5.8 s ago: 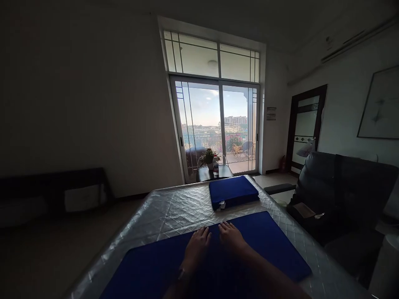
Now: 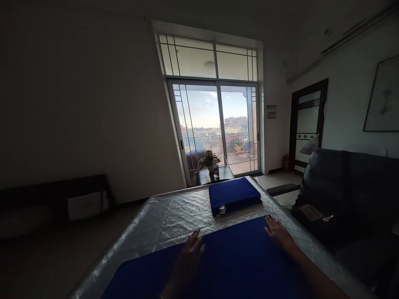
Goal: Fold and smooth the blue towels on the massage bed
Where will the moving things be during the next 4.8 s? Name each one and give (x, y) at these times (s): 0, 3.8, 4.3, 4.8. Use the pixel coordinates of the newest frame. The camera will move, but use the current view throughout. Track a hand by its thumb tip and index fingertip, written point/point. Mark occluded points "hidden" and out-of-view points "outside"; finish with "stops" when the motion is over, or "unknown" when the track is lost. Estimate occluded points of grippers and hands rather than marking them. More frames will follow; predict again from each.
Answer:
left hand: (201, 246)/(205, 235) (197, 251)/(203, 241) (209, 250)/(216, 238) (125, 291)/(143, 272)
right hand: (266, 228)/(266, 218) (223, 241)/(219, 229) (209, 246)/(207, 229) (266, 222)/(266, 216)

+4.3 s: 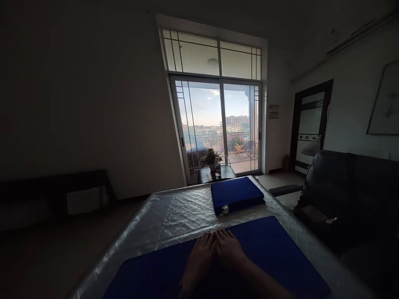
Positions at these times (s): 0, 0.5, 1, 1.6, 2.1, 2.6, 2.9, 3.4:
left hand: (212, 250)/(219, 237) (127, 289)/(145, 270) (149, 263)/(148, 252) (212, 250)/(218, 239) (140, 270)/(139, 258) (140, 274)/(143, 259) (157, 260)/(151, 251) (219, 248)/(217, 236)
right hand: (214, 246)/(211, 228) (271, 223)/(270, 217) (266, 223)/(263, 213) (213, 249)/(211, 234) (268, 226)/(269, 217) (270, 226)/(270, 216) (265, 227)/(260, 217) (214, 251)/(211, 236)

